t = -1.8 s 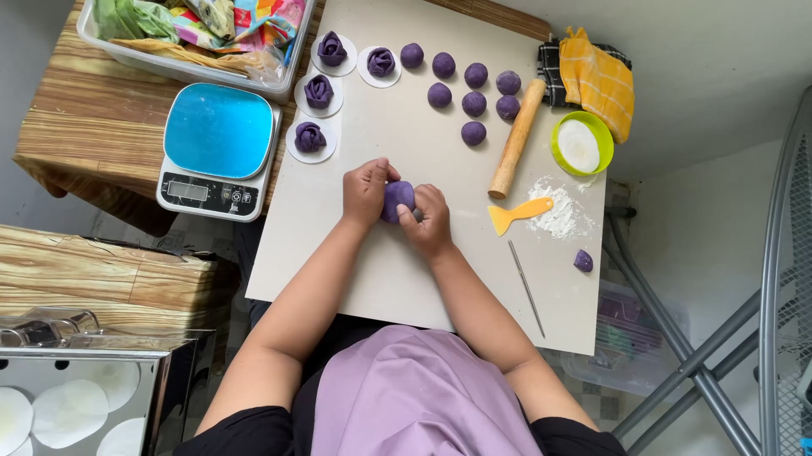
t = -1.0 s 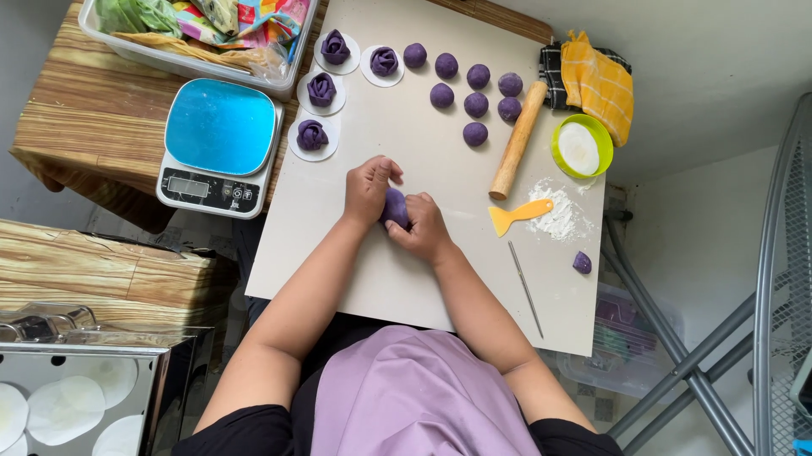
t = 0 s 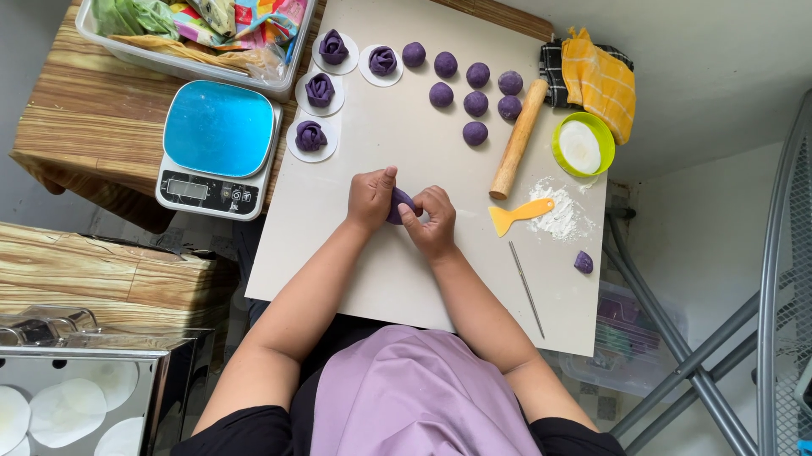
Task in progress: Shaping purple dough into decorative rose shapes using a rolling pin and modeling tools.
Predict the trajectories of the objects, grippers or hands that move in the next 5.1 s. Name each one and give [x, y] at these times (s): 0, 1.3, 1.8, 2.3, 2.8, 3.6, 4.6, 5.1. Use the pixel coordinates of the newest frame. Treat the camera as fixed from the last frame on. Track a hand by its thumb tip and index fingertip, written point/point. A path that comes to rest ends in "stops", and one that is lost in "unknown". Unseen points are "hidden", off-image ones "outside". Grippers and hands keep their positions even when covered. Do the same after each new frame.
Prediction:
flattened purple dough piece: [401, 205] [402, 208] [393, 197] [402, 208] [399, 209] [398, 209] [408, 183] [408, 185]
left hand: [391, 167]/[387, 198] [405, 173]/[399, 200] [371, 157]/[389, 180] [398, 172]/[390, 200] [400, 168]/[404, 188] [397, 164]/[401, 189] [409, 169]/[405, 169] [411, 173]/[408, 168]
right hand: [401, 203]/[414, 217] [397, 209]/[413, 222] [384, 209]/[401, 220] [400, 205]/[414, 216] [386, 223]/[404, 225] [383, 219]/[403, 224] [423, 182]/[430, 158] [417, 185]/[417, 189]

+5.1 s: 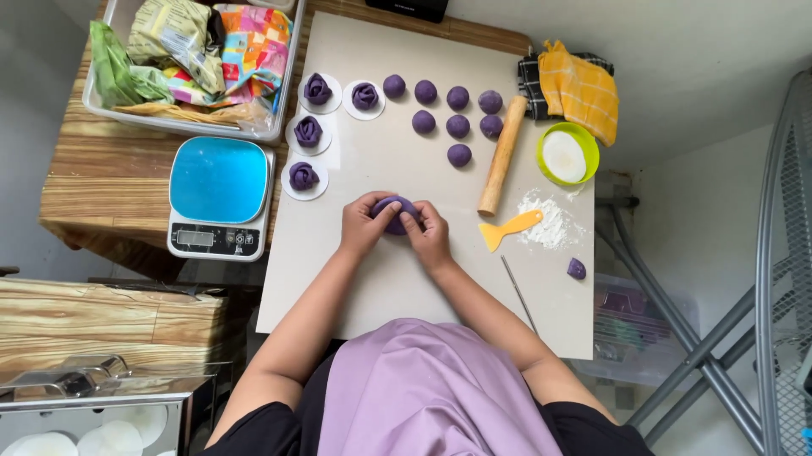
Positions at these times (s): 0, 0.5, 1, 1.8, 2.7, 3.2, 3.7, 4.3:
left hand: [398, 203]/[394, 198] [407, 209]/[404, 217] [407, 214]/[406, 211] [396, 209]/[398, 219] [402, 213]/[393, 233] [401, 214]/[398, 227] [389, 206]/[398, 208] [390, 205]/[396, 204]
right hand: [405, 212]/[405, 216] [409, 214]/[407, 217] [415, 210]/[411, 221] [411, 218]/[413, 230] [423, 207]/[415, 206] [418, 209]/[411, 212] [411, 215]/[408, 207] [409, 214]/[408, 204]

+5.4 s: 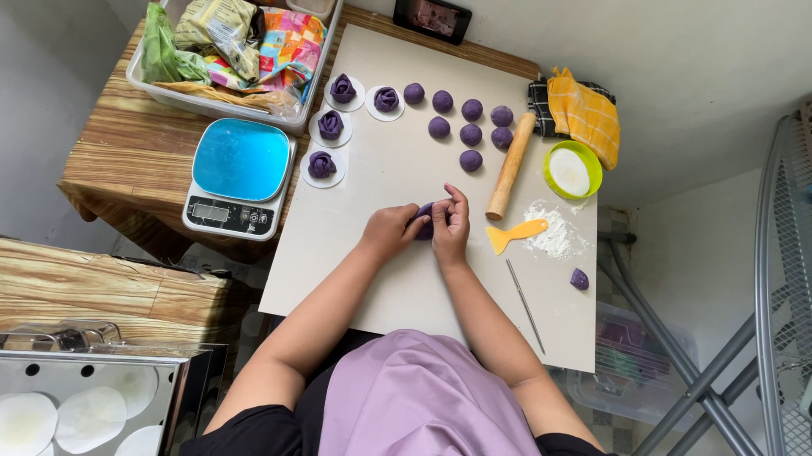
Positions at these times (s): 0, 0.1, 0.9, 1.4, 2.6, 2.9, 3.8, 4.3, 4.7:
flattened purple dough piece: [426, 220] [426, 216] [424, 200] [427, 210] [400, 202] [400, 203] [417, 221] [410, 219] [424, 238]
left hand: [424, 218]/[413, 224] [420, 213]/[415, 218] [413, 205]/[418, 200] [418, 206]/[417, 219] [381, 181]/[408, 175] [368, 176]/[409, 176] [378, 182]/[432, 199] [407, 194]/[423, 188] [430, 229]/[439, 218]
right hand: [438, 203]/[448, 186] [440, 204]/[451, 184] [432, 203]/[433, 193] [437, 202]/[432, 200] [521, 230]/[556, 228] [528, 227]/[561, 221] [374, 270]/[396, 206] [418, 237]/[435, 208] [440, 228]/[438, 230]

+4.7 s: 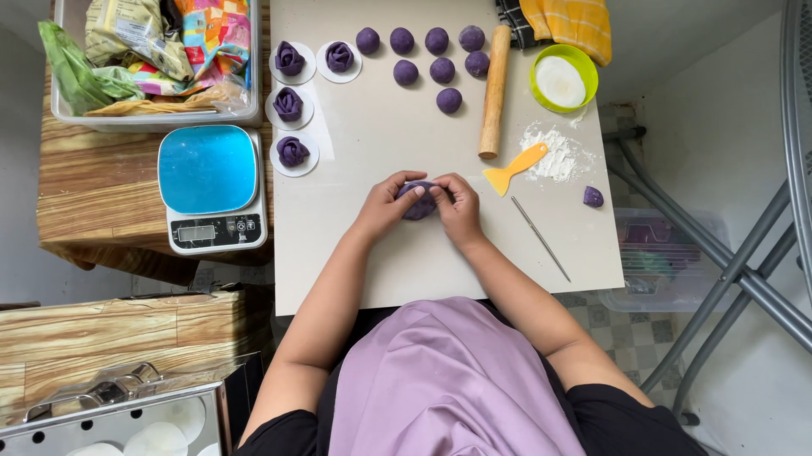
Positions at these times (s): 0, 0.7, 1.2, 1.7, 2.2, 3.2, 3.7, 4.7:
left hand: [420, 190]/[427, 175] [417, 187]/[419, 192] stops
right hand: [432, 185]/[430, 188] [440, 180]/[438, 184] [436, 180]/[435, 188] [443, 178]/[442, 183] [439, 179]/[439, 190] [438, 182]/[439, 204] [443, 181]/[450, 206] [442, 181]/[448, 208]

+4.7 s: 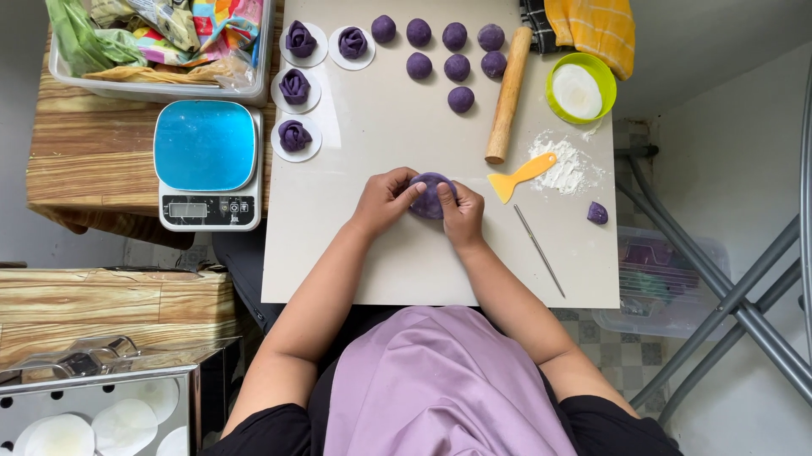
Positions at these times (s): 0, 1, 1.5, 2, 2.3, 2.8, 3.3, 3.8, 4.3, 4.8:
left hand: [423, 183]/[424, 189] [426, 190]/[420, 190] [421, 180]/[416, 189] [424, 180]/[425, 172] [419, 179]/[418, 187] [413, 175]/[414, 188] [424, 187]/[418, 185] stops
right hand: [444, 182]/[447, 210] [443, 169]/[451, 197] [433, 173]/[438, 193] [433, 176]/[441, 199] [433, 178]/[443, 199] [434, 175]/[438, 198] [431, 174]/[433, 191] stops

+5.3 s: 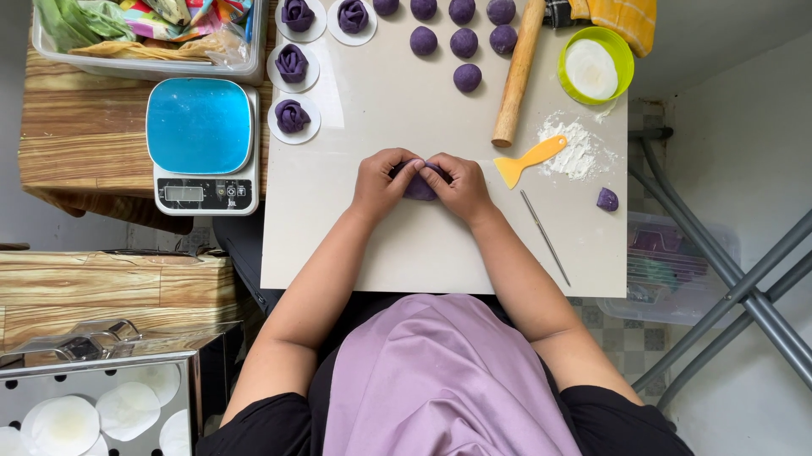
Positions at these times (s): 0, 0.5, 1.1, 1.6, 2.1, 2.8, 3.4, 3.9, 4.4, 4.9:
flattened purple dough piece: [420, 180] [418, 180] [416, 178] [414, 162] [412, 163] [427, 162] [422, 164] [412, 176] hidden hidden
left hand: [419, 162]/[420, 165] [421, 161]/[420, 163] [426, 176]/[425, 162] [412, 157]/[413, 157] [416, 162]/[412, 161] [427, 163]/[429, 150] [393, 145]/[402, 132] [401, 145]/[407, 136] [467, 150]/[453, 112] [463, 148]/[446, 112]
right hand: [423, 167]/[425, 174] [420, 167]/[423, 172] [429, 162]/[434, 159] [418, 170]/[426, 178] [412, 175]/[423, 167] [438, 153]/[439, 159] [448, 185]/[431, 171] [401, 183]/[405, 153] [393, 156]/[383, 110] [436, 131]/[436, 101]

